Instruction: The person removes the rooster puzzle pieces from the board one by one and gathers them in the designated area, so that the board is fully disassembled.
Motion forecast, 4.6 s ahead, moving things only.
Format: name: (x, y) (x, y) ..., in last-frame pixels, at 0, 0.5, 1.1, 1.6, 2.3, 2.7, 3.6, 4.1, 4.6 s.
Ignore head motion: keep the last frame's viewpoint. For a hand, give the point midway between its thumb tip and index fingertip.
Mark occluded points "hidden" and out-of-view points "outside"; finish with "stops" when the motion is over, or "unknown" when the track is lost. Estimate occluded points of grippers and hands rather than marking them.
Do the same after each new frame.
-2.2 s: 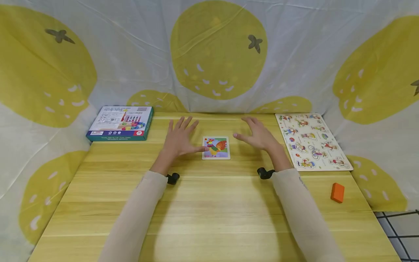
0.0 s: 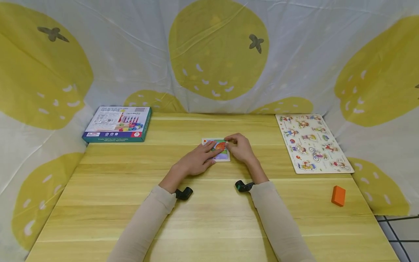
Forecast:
green and red puzzle piece: (222, 143) (222, 143) (222, 143) (223, 142) (223, 141) (222, 140) (245, 136) (261, 137) (264, 139)
right hand: (221, 142) (221, 142) (221, 142) (220, 141) (221, 140) (220, 140) (242, 135) (258, 135) (262, 139)

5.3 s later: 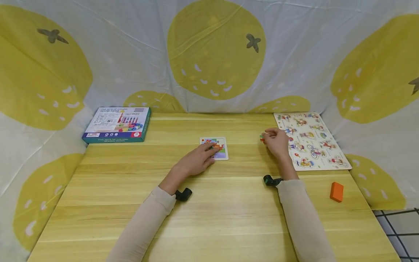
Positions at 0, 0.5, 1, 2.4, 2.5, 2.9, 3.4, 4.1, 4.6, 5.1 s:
light blue and green puzzle piece: (213, 140) (213, 140) (213, 140) (213, 140) (213, 140) (214, 142) (212, 142) (216, 140) (228, 137) (245, 135)
right hand: (260, 132) (239, 134) (221, 137) (214, 141) (214, 142) (214, 142) (212, 141) (216, 139) (228, 137) (245, 134)

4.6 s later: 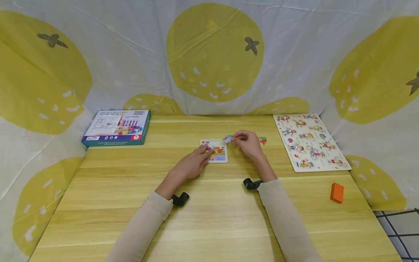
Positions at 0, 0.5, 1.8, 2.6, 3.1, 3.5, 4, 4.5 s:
light blue and green puzzle piece: (228, 139) (245, 136) (251, 139) stops
right hand: (228, 138) (245, 135) (251, 138) (252, 133) (228, 137) (214, 141) (207, 142) (206, 144)

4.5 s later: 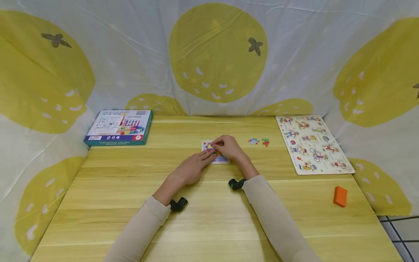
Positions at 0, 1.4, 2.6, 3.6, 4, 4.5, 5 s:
purple rooster-head puzzle piece: (208, 146) (208, 143) (239, 137) (242, 140) stops
right hand: (208, 145) (206, 144) (238, 138) (241, 142) (245, 137) (241, 141) (227, 145)

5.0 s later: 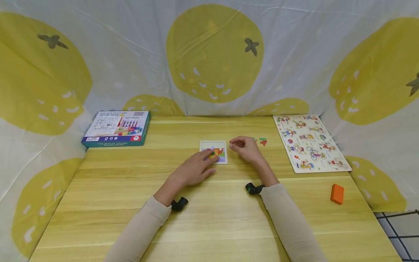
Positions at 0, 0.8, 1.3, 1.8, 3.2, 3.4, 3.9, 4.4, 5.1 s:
orange and red puzzle piece: (221, 151) (221, 151) (221, 151) (221, 151) (221, 151) (222, 149) (238, 146) (256, 149) (264, 150)
right hand: (225, 145) (218, 149) (218, 150) (217, 150) (219, 150) (221, 148) (236, 145) (254, 147) (264, 148)

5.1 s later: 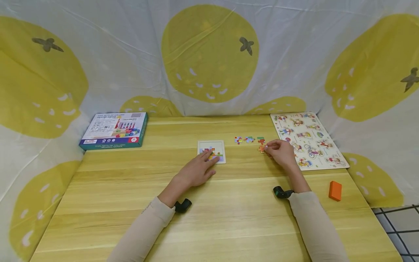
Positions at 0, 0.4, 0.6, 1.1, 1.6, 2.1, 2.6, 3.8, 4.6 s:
right hand: (262, 147) (261, 148) (262, 148) (260, 144) (241, 144) (222, 147) (214, 147) (206, 149) (206, 148)

